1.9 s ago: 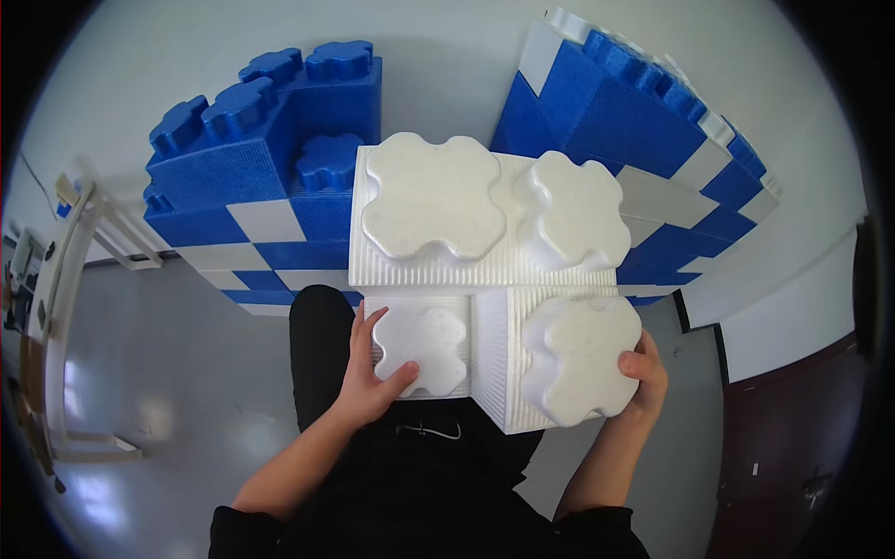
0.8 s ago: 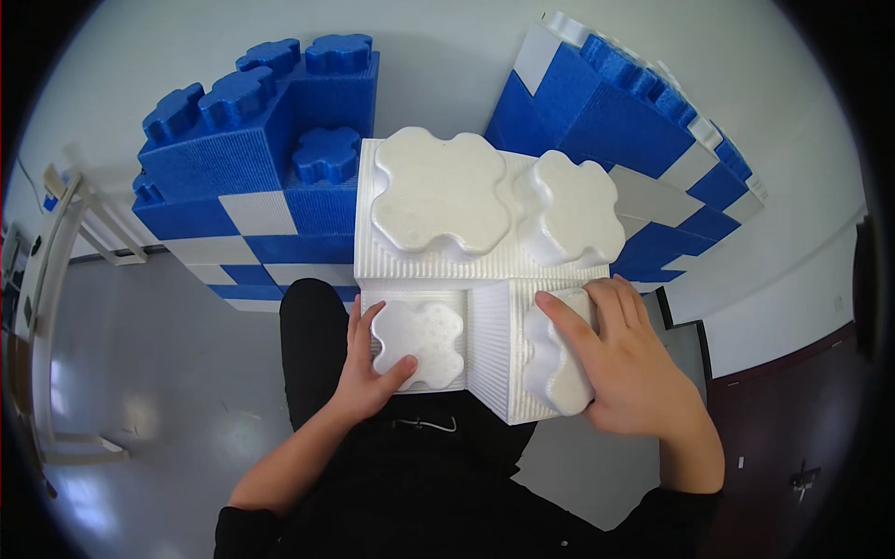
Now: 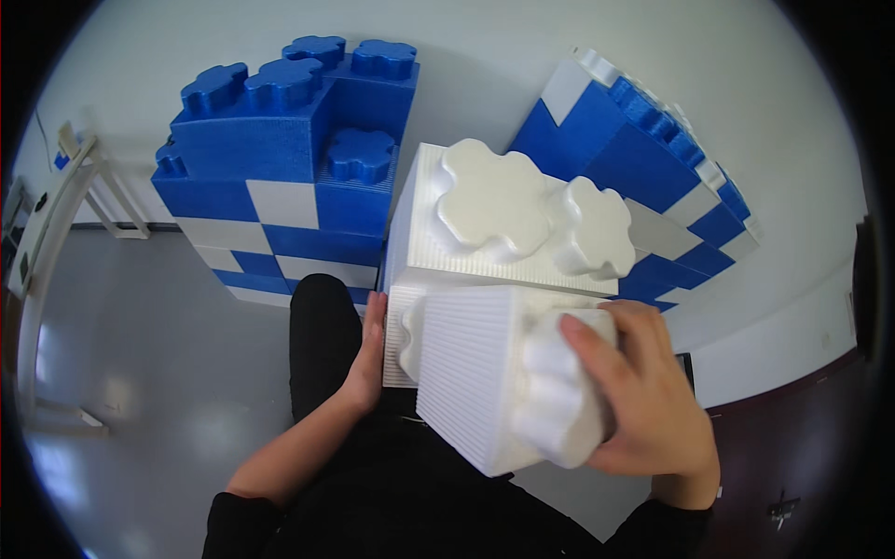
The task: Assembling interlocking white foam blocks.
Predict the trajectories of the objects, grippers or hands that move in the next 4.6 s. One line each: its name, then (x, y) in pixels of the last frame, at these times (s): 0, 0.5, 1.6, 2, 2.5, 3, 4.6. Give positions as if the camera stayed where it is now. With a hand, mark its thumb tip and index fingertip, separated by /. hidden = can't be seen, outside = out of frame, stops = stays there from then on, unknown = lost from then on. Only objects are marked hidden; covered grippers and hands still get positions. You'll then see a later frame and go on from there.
small white single-stud foam block: (515, 377) (462, 356) (470, 349) (469, 346) (455, 340) stops
left hand: (375, 324)/(375, 296) (369, 322)/(394, 306) (392, 361)/(387, 285) (463, 424)/(480, 321) (444, 407)/(453, 339) (442, 405)/(452, 345) (455, 412)/(458, 361)
right hand: (566, 431)/(558, 328) (504, 408)/(441, 300) (567, 356)/(578, 329) (521, 342)/(549, 312) stops

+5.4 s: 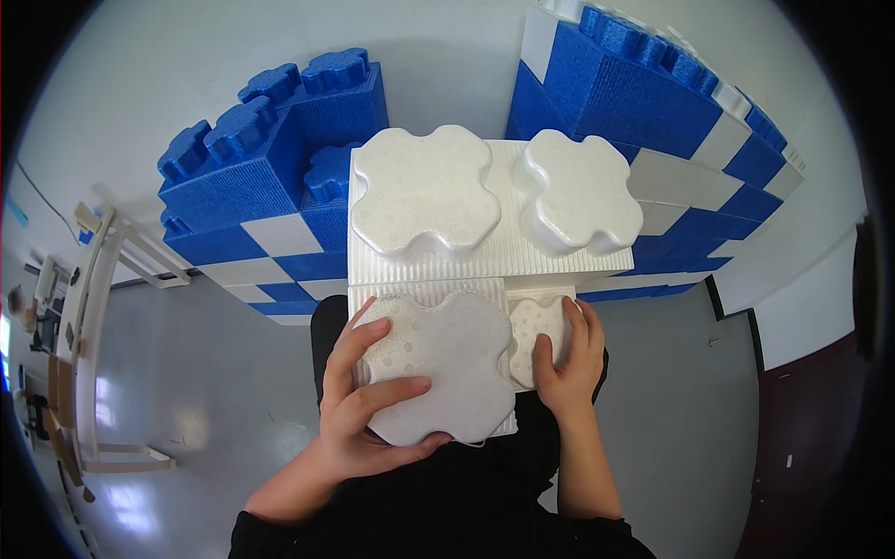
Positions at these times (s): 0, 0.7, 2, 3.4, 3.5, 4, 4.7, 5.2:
small white single-stud foam block: hidden (433, 364) (433, 364) (433, 371) (430, 379) (439, 377) (501, 450) (565, 369)
right hand: (541, 340)/(569, 301) (541, 340)/(569, 301) (542, 340)/(570, 301) (554, 355)/(579, 306) (511, 414)/(525, 330) (464, 407)/(382, 308) (576, 497)/(495, 348) (613, 419)/(583, 303)

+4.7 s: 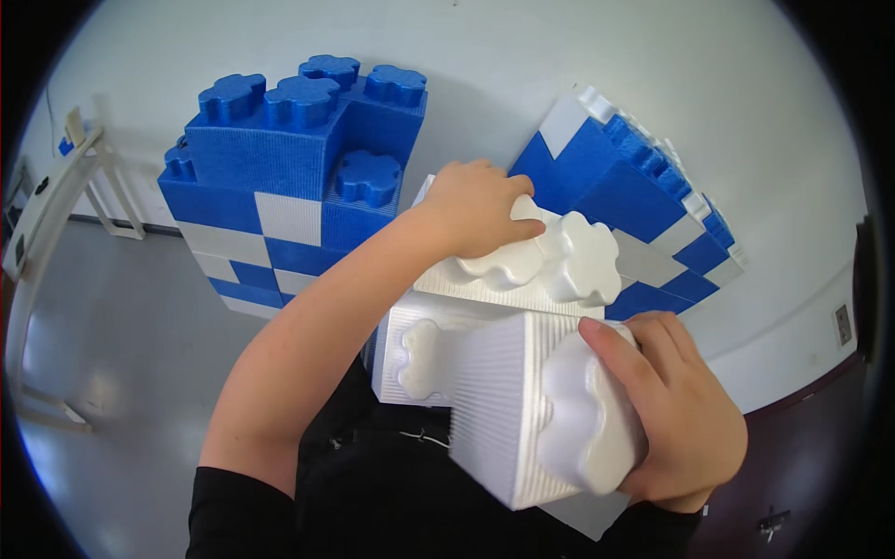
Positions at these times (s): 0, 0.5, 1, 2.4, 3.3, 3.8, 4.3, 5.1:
small white single-stud foam block: (548, 408) (553, 374) (548, 369) (544, 365) (467, 368) (453, 361) (459, 364) (488, 357)
left hand: (530, 231)/(512, 196) (524, 225)/(507, 195) (525, 228)/(505, 193) (523, 226)/(509, 191) (530, 226)/(513, 188) (528, 230)/(513, 192) (524, 230)/(509, 193) (486, 366)/(517, 295)
right hand: (589, 446)/(577, 326) (582, 415)/(577, 325) (585, 401)/(562, 321) (577, 401)/(567, 326) (509, 415)/(464, 309) (477, 419)/(437, 303) (463, 417)/(436, 309) (495, 345)/(502, 332)

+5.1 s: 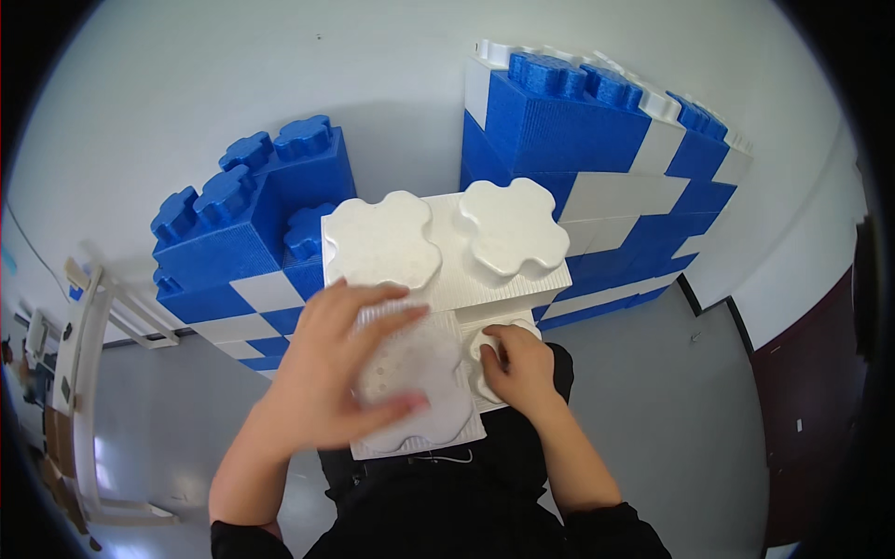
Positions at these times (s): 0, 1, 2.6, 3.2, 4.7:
small white single-stud foam block: (408, 384) (411, 397) (545, 330) (536, 357) (518, 373)
left hand: (416, 392)/(420, 311) (384, 463)/(423, 343) (580, 381)/(596, 286) (584, 402)/(593, 306) (446, 252)/(413, 197)
right hand: (483, 349)/(488, 332) (466, 346)/(476, 333) (562, 347)/(547, 337) (580, 339)/(570, 328) (571, 396)/(517, 319)

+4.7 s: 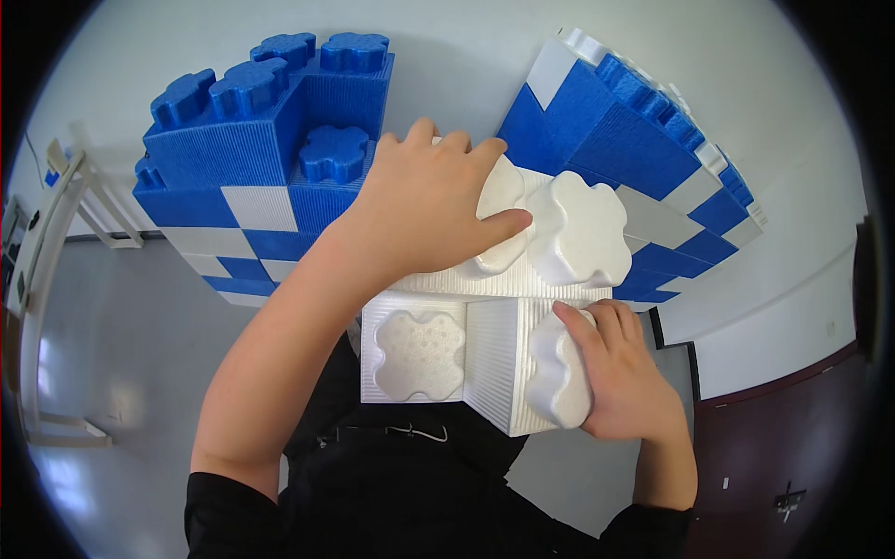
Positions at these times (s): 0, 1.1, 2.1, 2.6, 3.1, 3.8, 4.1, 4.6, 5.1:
small white single-stud foam block: (540, 363) (539, 373) (538, 371) (541, 369) (500, 401) (420, 376) (420, 375) (442, 373) (415, 370)
left hand: (509, 220)/(486, 150) (501, 217)/(489, 156) (503, 213)/(491, 153) (512, 210)/(496, 152) (506, 207)/(490, 150) (513, 207)/(495, 151) (509, 206)/(494, 150) (497, 198)/(488, 147) (426, 449)/(502, 350)
right hand: (577, 397)/(558, 310) (564, 408)/(565, 324) (569, 410)/(567, 323) (599, 414)/(602, 323) (559, 453)/(580, 332) (466, 421)/(404, 304) (455, 421)/(399, 308) (529, 332)/(524, 344) (492, 333)/(500, 340)

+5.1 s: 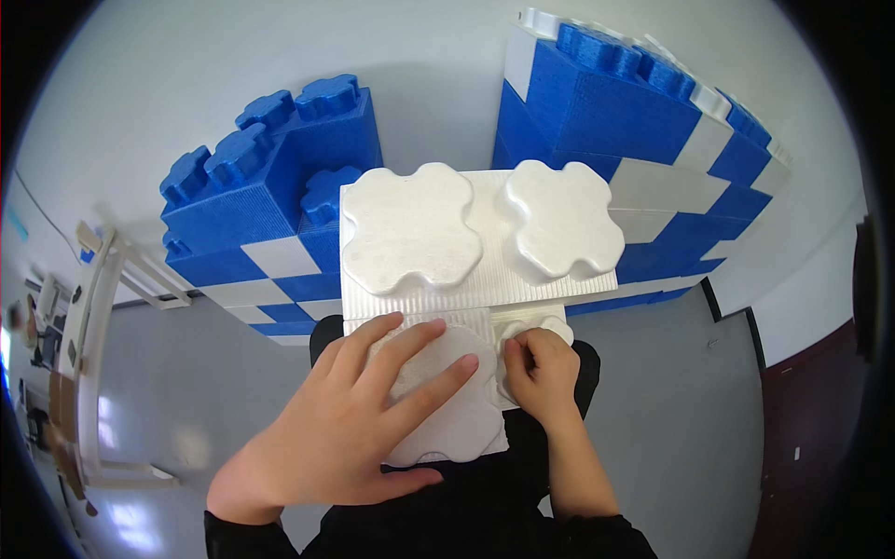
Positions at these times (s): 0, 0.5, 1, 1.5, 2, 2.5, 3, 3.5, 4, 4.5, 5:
small white single-stud foam block: (434, 389) (418, 388) (407, 400) (543, 392) (577, 355) (584, 368) (544, 365) (543, 371) (546, 379) (542, 377) (550, 369)
left hand: (424, 466)/(477, 366) (397, 459)/(473, 368) (377, 487)/(452, 395) (520, 475)/(604, 418) (600, 425)/(649, 367) (493, 270)/(525, 215) (436, 202)/(427, 155) (441, 213)/(430, 161) (454, 229)/(439, 172) (473, 229)/(437, 170) (486, 221)/(446, 167)
right hand: (507, 342)/(516, 348) (495, 340)/(505, 346) (501, 344)/(507, 348) (618, 334)/(603, 335) (621, 355)/(604, 332) (650, 406)/(662, 329) (553, 365)/(561, 294) (545, 373)/(549, 311) (545, 379)/(550, 321) (577, 406)/(536, 326) (606, 407)/(546, 328)

